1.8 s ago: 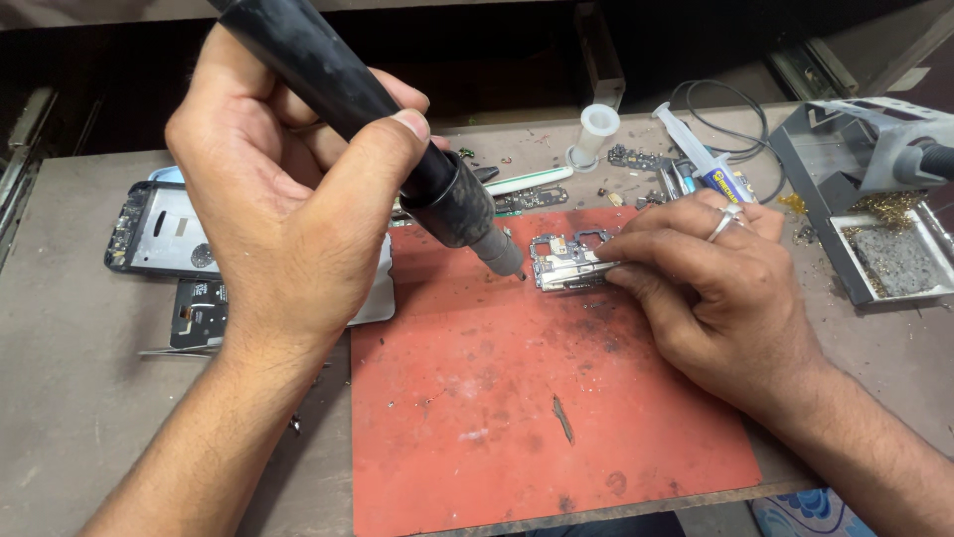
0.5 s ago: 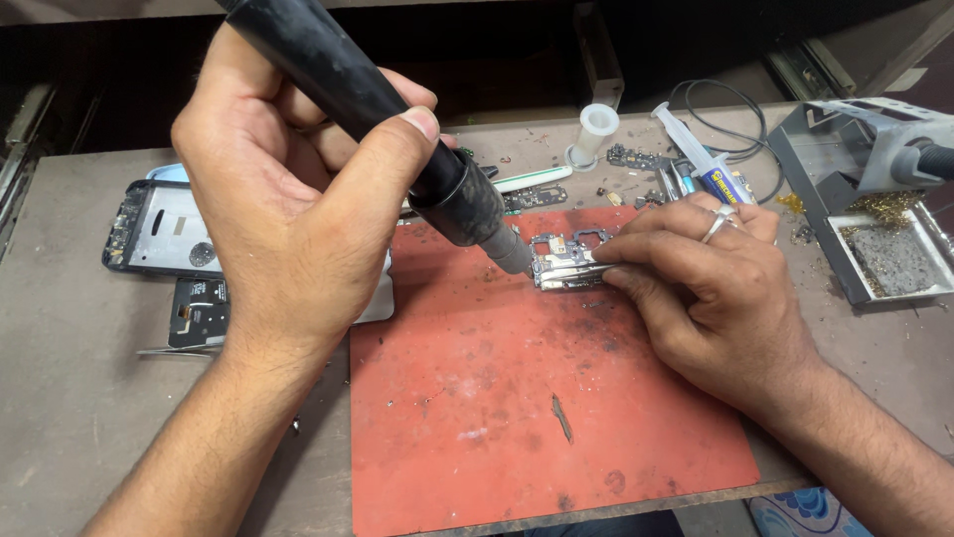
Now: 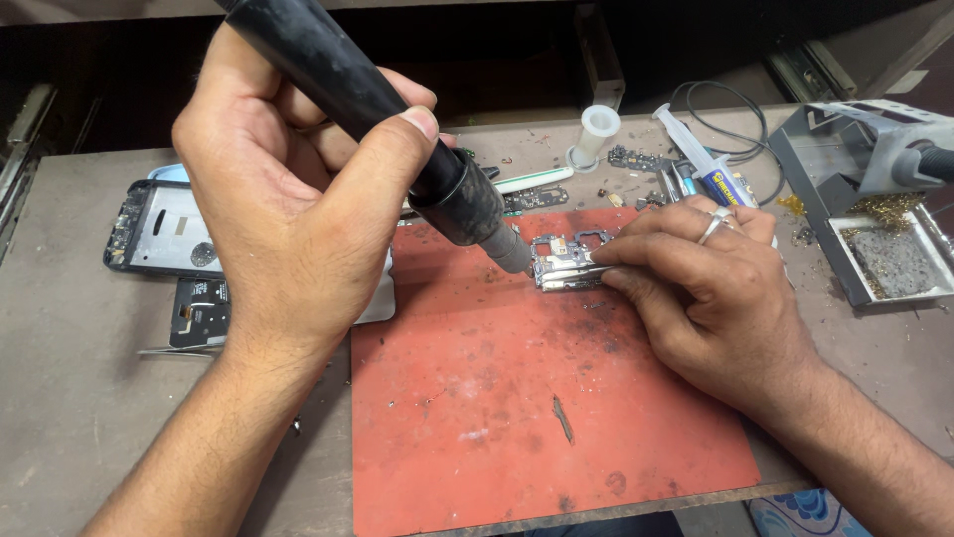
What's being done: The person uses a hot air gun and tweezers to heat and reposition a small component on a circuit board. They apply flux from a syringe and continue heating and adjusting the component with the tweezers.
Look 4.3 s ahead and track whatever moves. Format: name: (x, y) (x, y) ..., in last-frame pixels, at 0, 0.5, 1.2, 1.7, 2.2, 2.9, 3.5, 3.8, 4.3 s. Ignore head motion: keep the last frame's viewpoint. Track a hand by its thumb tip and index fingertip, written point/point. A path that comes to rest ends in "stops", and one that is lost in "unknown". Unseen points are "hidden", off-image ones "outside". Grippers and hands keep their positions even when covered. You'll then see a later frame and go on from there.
black hot air gun: (373, 113) (376, 115) (383, 121) (375, 115) (374, 111) (369, 109) (390, 124) (374, 114) (387, 125)
left hand: (403, 112)/(357, 68) (408, 116)/(362, 70) (411, 124)/(366, 71) (406, 115)/(360, 76) (413, 115)/(363, 70) (405, 119)/(358, 76) (418, 129)/(375, 83) (412, 119)/(365, 84) (412, 129)/(369, 87)

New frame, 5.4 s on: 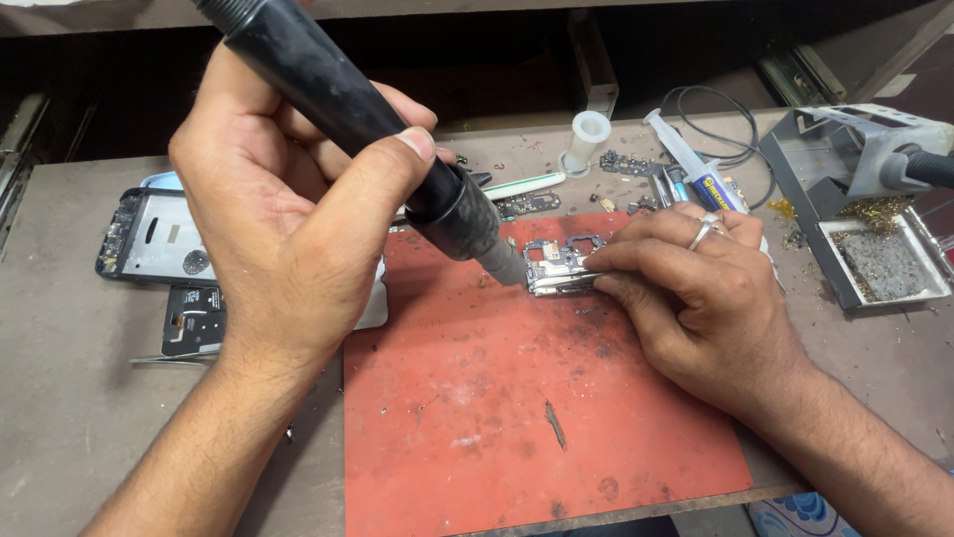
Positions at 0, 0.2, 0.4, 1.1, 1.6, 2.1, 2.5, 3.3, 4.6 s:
left hand: (397, 134)/(355, 98) (394, 129)/(352, 87) (396, 132)/(352, 87) (402, 131)/(355, 87) (396, 129)/(350, 92) (396, 128)/(340, 9) (399, 124)/(349, 61) (403, 136)/(353, 27) (398, 129)/(353, 82)

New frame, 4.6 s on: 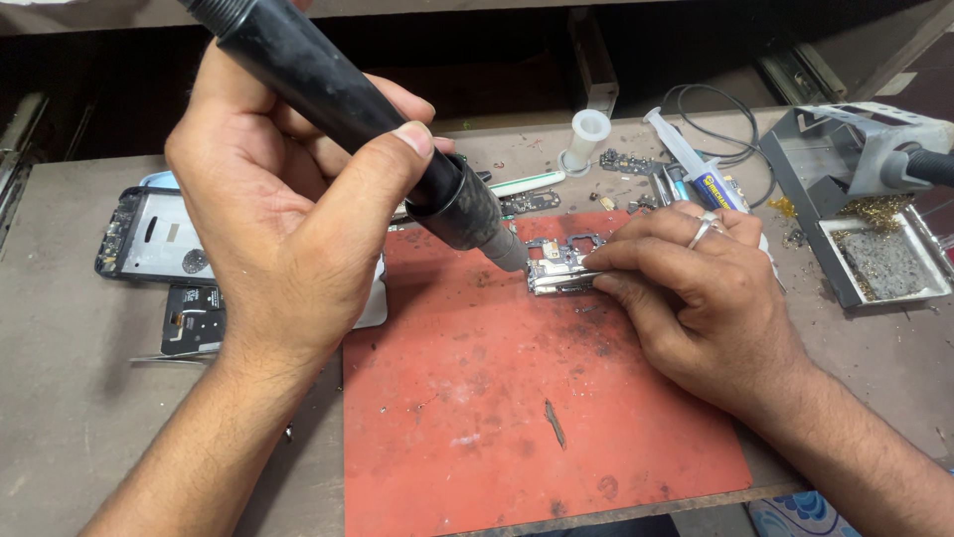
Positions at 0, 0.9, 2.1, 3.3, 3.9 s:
left hand: (394, 126)/(348, 79) (388, 125)/(342, 80) (386, 134)/(341, 56) (389, 134)/(337, 13) (392, 141)/(338, 9)

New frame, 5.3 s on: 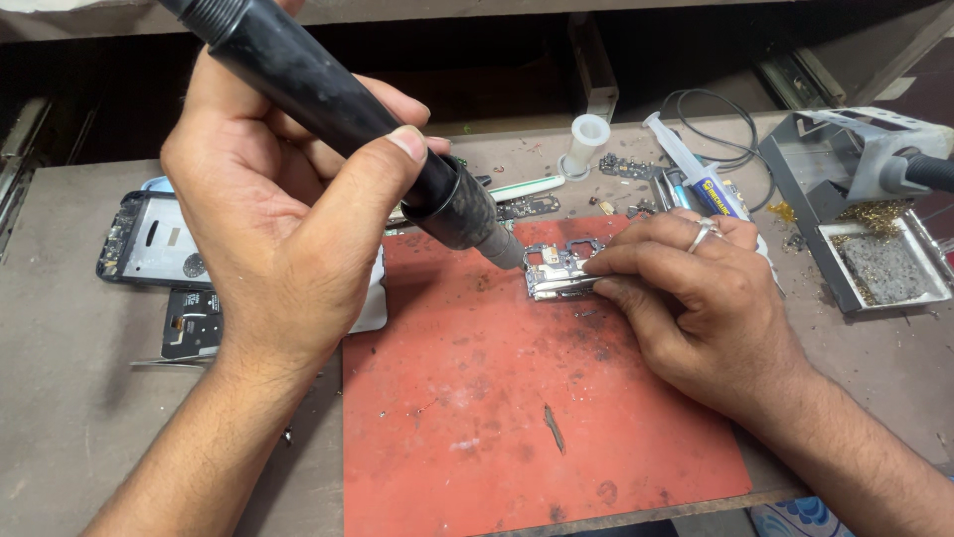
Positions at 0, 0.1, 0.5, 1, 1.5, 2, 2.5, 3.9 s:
black hot air gun: (356, 125) (357, 124) (359, 127) (374, 138) (376, 140) (375, 140) (367, 137) (359, 129)
metal tweezers: (592, 279) (592, 279) (593, 279) (592, 279) (592, 279) (593, 280) (592, 282) (651, 224)
left hand: (390, 134)/(331, 20) (389, 134)/(335, 27) (391, 138)/(337, 26) (399, 147)/(338, 1) (402, 153)/(339, 4) (401, 151)/(340, 0) (393, 150)/(334, 0) (388, 133)/(339, 43)
right hand: (609, 284)/(606, 276) (609, 283)/(606, 275) (609, 284)/(606, 276) (611, 285)/(605, 277) (612, 286)/(606, 280) (611, 286)/(606, 281) (610, 286)/(606, 281) (652, 230)/(651, 219)

